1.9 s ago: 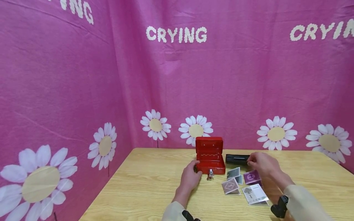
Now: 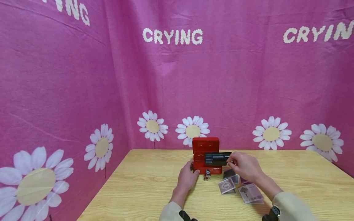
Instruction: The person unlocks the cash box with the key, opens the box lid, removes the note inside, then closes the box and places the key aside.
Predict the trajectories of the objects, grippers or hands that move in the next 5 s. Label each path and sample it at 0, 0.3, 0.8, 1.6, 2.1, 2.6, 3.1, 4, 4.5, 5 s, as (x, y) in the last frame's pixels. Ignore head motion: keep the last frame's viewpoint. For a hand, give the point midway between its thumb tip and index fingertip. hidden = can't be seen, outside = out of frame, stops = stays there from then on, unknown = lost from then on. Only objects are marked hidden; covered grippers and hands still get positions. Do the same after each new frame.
black plastic coin tray: (218, 160) (211, 159) (207, 160) stops
left hand: (197, 162) (197, 162) (197, 161) (197, 162) (197, 162) (198, 162) (197, 160) (192, 147) (194, 144) (198, 143)
right hand: (228, 162) (222, 161) (217, 162) (216, 163) (217, 164) (217, 163) (221, 157) (224, 148) (221, 144) (218, 143)

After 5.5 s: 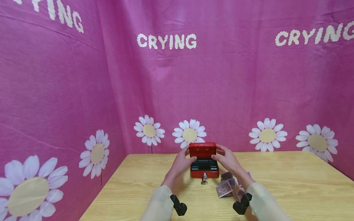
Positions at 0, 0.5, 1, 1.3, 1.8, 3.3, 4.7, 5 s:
left hand: (194, 148) (194, 150) (194, 153) (194, 156) (194, 160) (194, 165) stops
right hand: (214, 148) (215, 150) (215, 153) (215, 155) (215, 159) (217, 164) (208, 173) (207, 176)

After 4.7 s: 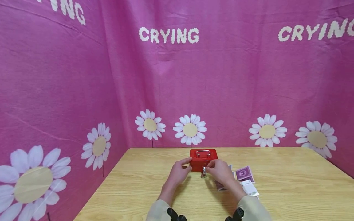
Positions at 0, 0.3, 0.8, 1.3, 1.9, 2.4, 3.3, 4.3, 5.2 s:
right hand: (207, 167) (207, 171) (206, 172) (206, 171) (205, 171) (207, 171) (206, 172) (207, 174) (206, 177)

